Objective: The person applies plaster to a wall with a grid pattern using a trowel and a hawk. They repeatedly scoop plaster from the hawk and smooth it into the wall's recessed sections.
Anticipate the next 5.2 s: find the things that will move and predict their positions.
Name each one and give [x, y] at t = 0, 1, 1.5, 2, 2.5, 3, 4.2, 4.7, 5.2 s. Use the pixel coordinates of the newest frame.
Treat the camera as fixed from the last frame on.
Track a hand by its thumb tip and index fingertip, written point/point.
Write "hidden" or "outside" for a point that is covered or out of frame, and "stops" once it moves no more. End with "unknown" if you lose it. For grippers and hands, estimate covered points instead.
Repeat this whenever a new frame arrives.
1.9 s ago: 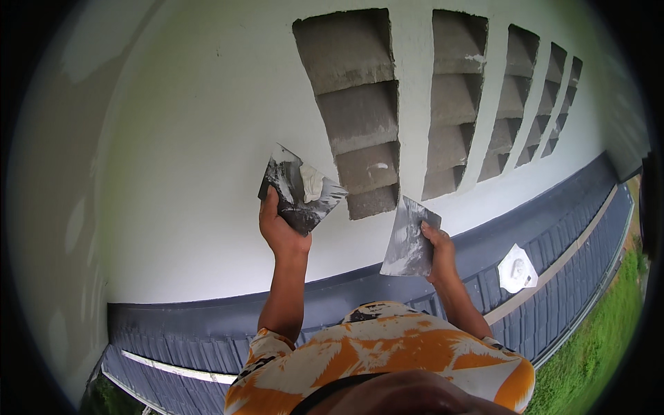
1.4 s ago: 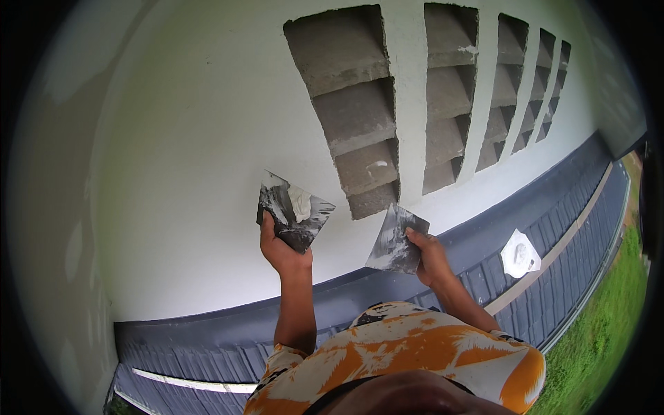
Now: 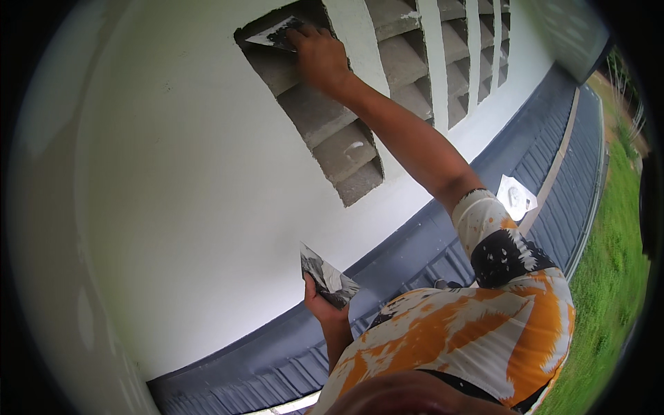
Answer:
metal hawk plate with a lump of plaster: [328, 277] [316, 280] [312, 282] [301, 295] [274, 309] [268, 309] [272, 312] [274, 312] [278, 309]
wide rectangular steel scraper blade: [278, 34] [330, 24] [322, 60] [306, 47] [296, 48] [331, 106] [319, 93] [312, 96] [321, 82]
left hand: [305, 273]/[313, 258] [294, 278]/[300, 262] [289, 280]/[296, 264] [283, 298]/[288, 284] [258, 312]/[261, 299] [253, 311]/[255, 300] [258, 316]/[261, 304] [259, 313]/[263, 301] [262, 311]/[266, 298]
right hand: [304, 50]/[287, 32] [338, 40]/[342, 30] [331, 78]/[325, 59] [310, 55]/[316, 54] [314, 45]/[317, 48] [344, 117]/[345, 116] [336, 114]/[326, 97] [334, 111]/[326, 94] [339, 109]/[324, 87]

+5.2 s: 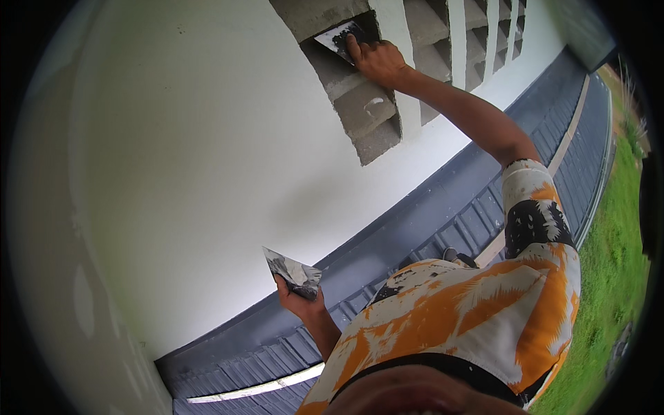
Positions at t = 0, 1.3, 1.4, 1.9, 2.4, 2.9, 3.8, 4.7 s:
metal hawk plate with a lump of plaster: [294, 274] [302, 270] [302, 269] [306, 266] [305, 267] [309, 269] [308, 269] [306, 260]
wide rectangular steel scraper blade: [343, 39] [359, 48] [366, 41] [354, 52] [320, 59] [325, 59] [301, 73] [310, 52]
left hand: [276, 277]/[281, 263] [281, 270]/[285, 255] [281, 270]/[286, 254] [285, 269]/[289, 253] [284, 268]/[288, 252] [287, 271]/[291, 256] [288, 268]/[292, 254] [284, 263]/[289, 247]
right hand: [361, 66]/[346, 44] [380, 62]/[381, 71] [380, 66]/[382, 69] [393, 61]/[389, 53] [349, 73]/[354, 65] [352, 68]/[351, 64] [329, 71]/[311, 56] [330, 78]/[311, 69]

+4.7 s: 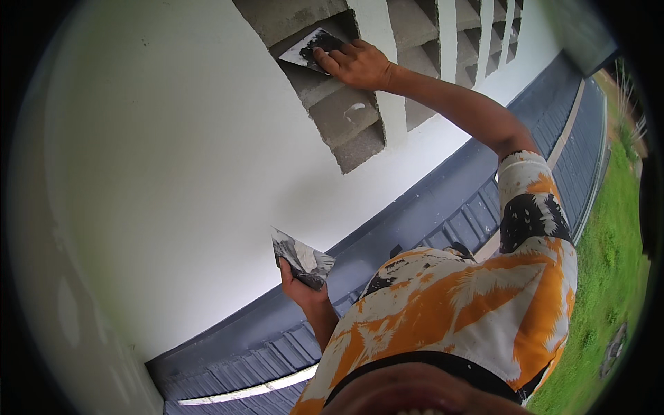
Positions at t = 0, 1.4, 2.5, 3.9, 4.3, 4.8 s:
metal hawk plate with a lump of plaster: [302, 259] [308, 267] [366, 200] [423, 143] [410, 162] [450, 184]
wide rectangular steel scraper blade: [312, 51] [316, 70] [385, 138] [512, 274] [537, 272] [519, 220]
left hand: [280, 262]/[284, 246] [285, 268]/[288, 250] [332, 192]/[342, 176] [415, 129]/[415, 128] [404, 154]/[405, 153] [441, 176]/[441, 179]
right hand: [330, 77]/[313, 67] [345, 63]/[330, 44] [414, 141]/[404, 157] [523, 275]/[523, 272] [543, 277]/[543, 276] [525, 226]/[525, 225]

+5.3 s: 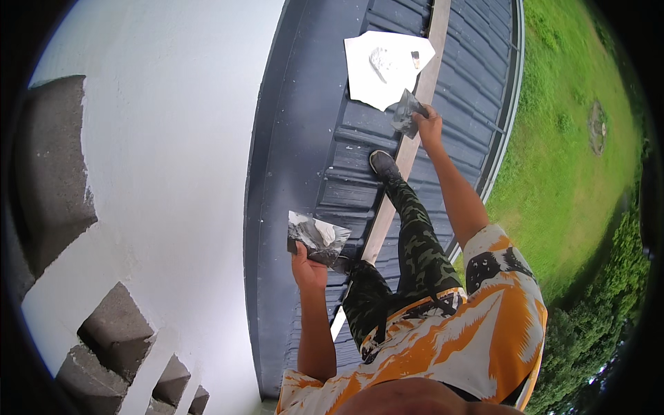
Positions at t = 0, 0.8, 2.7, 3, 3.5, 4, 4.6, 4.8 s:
metal hawk plate with a lump of plaster: [316, 238] [334, 215] [334, 196] [345, 198] [341, 209] [307, 284] [294, 364] [297, 375]
wide rectangular steel scraper blade: [409, 114] [389, 80] [380, 100] [380, 100] [380, 100] [380, 100] hidden hidden
narrow putty knife with wooden handle: [416, 60] [416, 60] [415, 63] [421, 64] [388, 91] [279, 240] outside outside
left hand: [298, 244]/[300, 232] [319, 215]/[321, 211] [319, 191]/[320, 186] [329, 196]/[331, 190] [321, 207]/[325, 199] [290, 288]/[296, 278] [292, 373]/[287, 365] [295, 383]/[290, 376]
right hand: [416, 113]/[415, 106] [392, 87]/[388, 83] [420, 70]/[426, 72] [417, 71]/[421, 71] [393, 105]/[388, 103] [307, 211]/[309, 205] outside outside

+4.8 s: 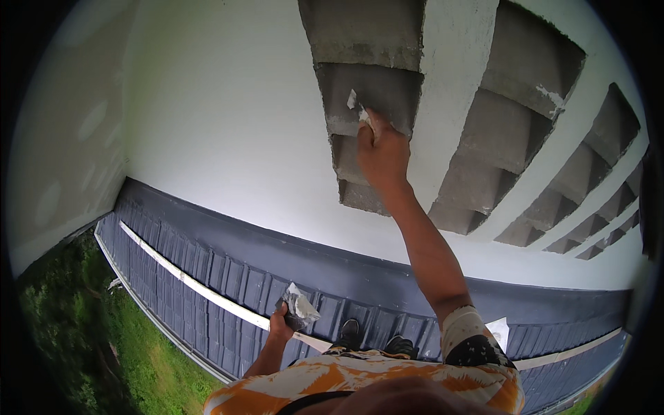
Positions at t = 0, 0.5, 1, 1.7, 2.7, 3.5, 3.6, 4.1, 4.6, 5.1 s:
metal hawk plate with a lump of plaster: [300, 307] [288, 322] [281, 329] [250, 292] [250, 277] [249, 280] [249, 279] [249, 280] [253, 270] [258, 259]
narrow putty knife with wooden handle: [359, 108] [331, 92] [338, 68] [354, 65] outside outside outside outside outside [417, 3]
left hand: [285, 302]/[294, 297] [270, 323]/[277, 312] [264, 329]/[271, 320] [235, 290]/[244, 281] [233, 274]/[244, 267] [233, 278]/[241, 270] [233, 277]/[241, 269] [232, 279]/[240, 270] [236, 267]/[245, 258] [240, 255]/[250, 246]
right hand: [358, 125]/[363, 111] [334, 93]/[332, 86] [338, 71]/[340, 73] [355, 73]/[360, 75] [332, 5]/[341, 16] outside/[378, 0] outside [365, 4]/[362, 3] outside [416, 7]/[410, 2]

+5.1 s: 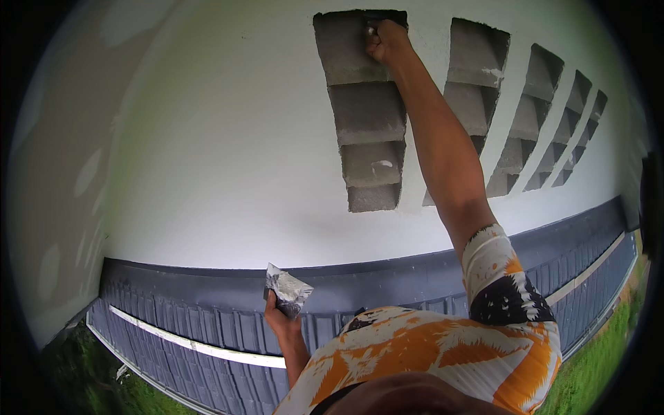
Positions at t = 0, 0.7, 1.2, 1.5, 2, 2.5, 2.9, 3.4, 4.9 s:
metal hawk plate with a lump of plaster: [287, 289] [291, 285] [280, 257] [289, 255] [268, 261] [279, 317] [277, 334] [281, 333] [286, 332]
narrow putty knife with wooden handle: [372, 25] [369, 41] [332, 226] [339, 248] [353, 218] [337, 25] [321, 24] [318, 29] [323, 31]
left hand: [269, 292]/[275, 280] [272, 284]/[278, 271] [253, 260]/[256, 248] [265, 250]/[267, 244] [249, 269]/[250, 257] [263, 323]/[265, 312] [263, 342]/[263, 332] [266, 341]/[268, 331] [271, 339]/[273, 329]
right hand: [372, 28]/[367, 25] [367, 45]/[367, 47] [354, 222]/[334, 217] [368, 238]/[342, 248] [369, 206]/[352, 205] [346, 37]/[338, 30] [327, 34]/[320, 28] [319, 42]/[313, 45] [330, 48]/[325, 43]

